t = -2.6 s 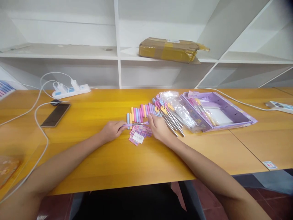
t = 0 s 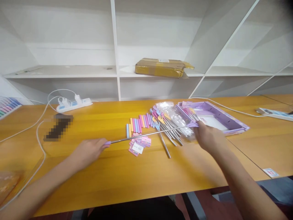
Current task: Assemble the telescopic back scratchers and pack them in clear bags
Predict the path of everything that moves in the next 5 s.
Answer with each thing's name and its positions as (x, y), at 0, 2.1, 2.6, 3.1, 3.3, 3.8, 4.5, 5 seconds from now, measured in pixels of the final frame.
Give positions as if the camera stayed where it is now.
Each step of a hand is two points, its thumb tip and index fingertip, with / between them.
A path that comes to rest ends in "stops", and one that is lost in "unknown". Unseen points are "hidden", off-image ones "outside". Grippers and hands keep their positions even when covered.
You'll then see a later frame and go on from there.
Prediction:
purple telescopic back scratcher: (149, 134) (146, 127) (135, 136) (132, 140) (134, 140) (153, 133) (154, 128) (137, 125)
left hand: (108, 144)/(104, 146) (93, 132)/(96, 138) (123, 140)/(121, 141) (121, 143)/(116, 144) (117, 141)/(112, 143) (89, 140)/(84, 144) (99, 138)/(99, 140) (122, 133)/(118, 140)
right hand: (194, 128)/(194, 129) (201, 123)/(201, 127) (152, 136)/(154, 139) (148, 141)/(152, 143) (155, 139)/(158, 142) (217, 131)/(220, 134) (215, 122)/(216, 128) (167, 121)/(166, 123)

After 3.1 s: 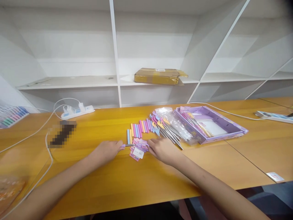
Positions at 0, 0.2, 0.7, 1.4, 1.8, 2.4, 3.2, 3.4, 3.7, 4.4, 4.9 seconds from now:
purple telescopic back scratcher: (133, 145) (134, 145) (153, 138) (153, 133) (137, 130) (131, 141) (132, 140) (131, 137) (130, 136) (138, 143) (146, 142)
clear plastic bag: hidden hidden hidden hidden hidden hidden (177, 119) (173, 108) (141, 124) (133, 156) (113, 134)
left hand: (122, 148)/(117, 149) (119, 146)/(114, 148) (91, 145)/(87, 150) (101, 143)/(101, 146) (123, 138)/(119, 145) (128, 145)/(122, 151) (127, 144)/(125, 150) (126, 143)/(125, 145) (126, 144)/(126, 144) (134, 158)/(137, 159) (116, 137)/(118, 142)
right hand: (148, 145)/(152, 148) (154, 144)/(158, 146) (215, 135)/(219, 138) (212, 126)/(214, 132) (165, 126)/(165, 127) (148, 136)/(150, 139) (180, 119)/(181, 121) (178, 114)/(176, 118) (150, 127)/(152, 134) (135, 144)/(135, 148) (138, 142)/(138, 143)

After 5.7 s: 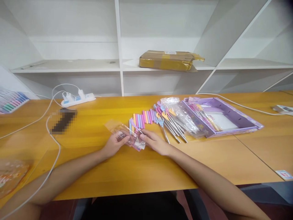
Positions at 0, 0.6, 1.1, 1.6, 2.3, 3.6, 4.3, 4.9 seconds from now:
purple telescopic back scratcher: (144, 134) (145, 129) (142, 133) (131, 132) (125, 129) (110, 137) (112, 129) (115, 125)
clear plastic bag: (125, 134) (112, 125) (115, 129) (109, 124) (110, 128) (106, 134) (109, 126) (114, 125)
left hand: (129, 137)/(129, 138) (120, 126)/(121, 128) (126, 131)/(129, 132) (118, 125)/(120, 126) (122, 127)/(124, 134) (132, 150)/(134, 156) (130, 142)/(129, 148) (127, 133)/(127, 136)
right hand: (139, 136)/(139, 141) (144, 131)/(143, 130) (141, 134)/(139, 133) (141, 141)/(146, 142) (141, 137)/(139, 132) (134, 154)/(137, 149) (138, 148)/(137, 148) (139, 146)/(136, 148)

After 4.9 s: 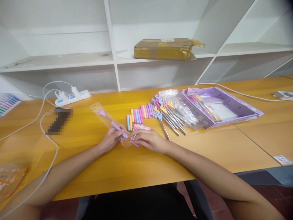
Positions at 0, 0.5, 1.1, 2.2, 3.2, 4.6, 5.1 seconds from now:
purple telescopic back scratcher: (111, 122) (114, 124) (114, 128) (114, 132) (134, 157) (135, 172) (136, 171)
clear plastic bag: (110, 122) (111, 121) (109, 124) (110, 129) (134, 160) (135, 174) (136, 174)
left hand: (124, 130)/(125, 132) (130, 137)/(129, 137) (131, 144)/(133, 144) (132, 148)/(136, 147) (125, 133)/(130, 131) (126, 129)/(128, 135) (130, 136)/(134, 136)
right hand: (137, 142)/(135, 144) (136, 145)/(134, 146) (134, 143)/(134, 143) (132, 147)/(139, 147) (132, 154)/(137, 153) (139, 138)/(138, 135) (136, 132)/(134, 126)

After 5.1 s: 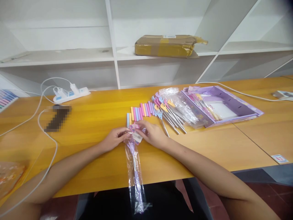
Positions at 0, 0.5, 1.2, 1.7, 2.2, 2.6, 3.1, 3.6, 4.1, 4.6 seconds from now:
pink label card: (135, 126) (133, 129) (131, 129) (131, 130) (132, 130) (132, 131) stops
left hand: (130, 134)/(133, 135) (131, 135)/(133, 134) (128, 132)/(130, 123) (129, 134)/(132, 127) (129, 135)/(134, 130) (130, 136)/(135, 133) (129, 136)/(135, 130) (129, 134)/(130, 124) (130, 135)/(132, 135) (131, 135)/(131, 135)
right hand: (136, 130)/(134, 124) (137, 132)/(130, 127) (137, 131)/(132, 128) (139, 130)/(131, 127) (139, 130)/(131, 126) (139, 131)/(130, 126) (139, 131)/(131, 124) (141, 129)/(133, 127) (141, 134)/(135, 138) (139, 134)/(136, 135)

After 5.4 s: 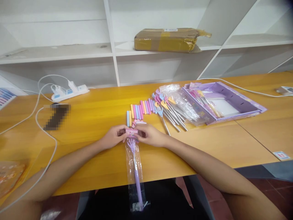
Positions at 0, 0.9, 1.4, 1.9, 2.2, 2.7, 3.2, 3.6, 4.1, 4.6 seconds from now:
purple telescopic back scratcher: (136, 170) (139, 129) (222, 85) (207, 98) (213, 98) stops
clear plastic bag: (136, 171) (137, 127) (222, 79) (206, 97) (212, 97) stops
pink label card: (131, 131) (124, 97) (223, 53) (194, 85) (197, 84) stops
blue handle grip: (128, 119) (128, 119) (128, 119) (128, 119) (128, 119) (121, 124) (122, 123) (124, 126) stops
blue-claw telescopic metal rod: (164, 122) (164, 122) (164, 122) (164, 122) (164, 122) (169, 127) (172, 115) (154, 115) (153, 116) (150, 118)
left hand: (130, 134)/(130, 134) (119, 121)/(122, 116) (121, 122)/(125, 120) (123, 126)/(126, 123) (125, 129)/(131, 120) (121, 125)/(124, 122) (122, 124)/(124, 126) (124, 127)/(127, 126) (124, 127)/(127, 126) (125, 126)/(124, 129)
right hand: (135, 136)/(139, 137) (138, 133)/(138, 130) (213, 95)/(210, 91) (209, 99)/(209, 94) (187, 99)/(182, 99) (160, 115)/(167, 118) (161, 103)/(166, 111) (161, 101)/(158, 108) (161, 101)/(158, 111) (161, 104)/(154, 113)

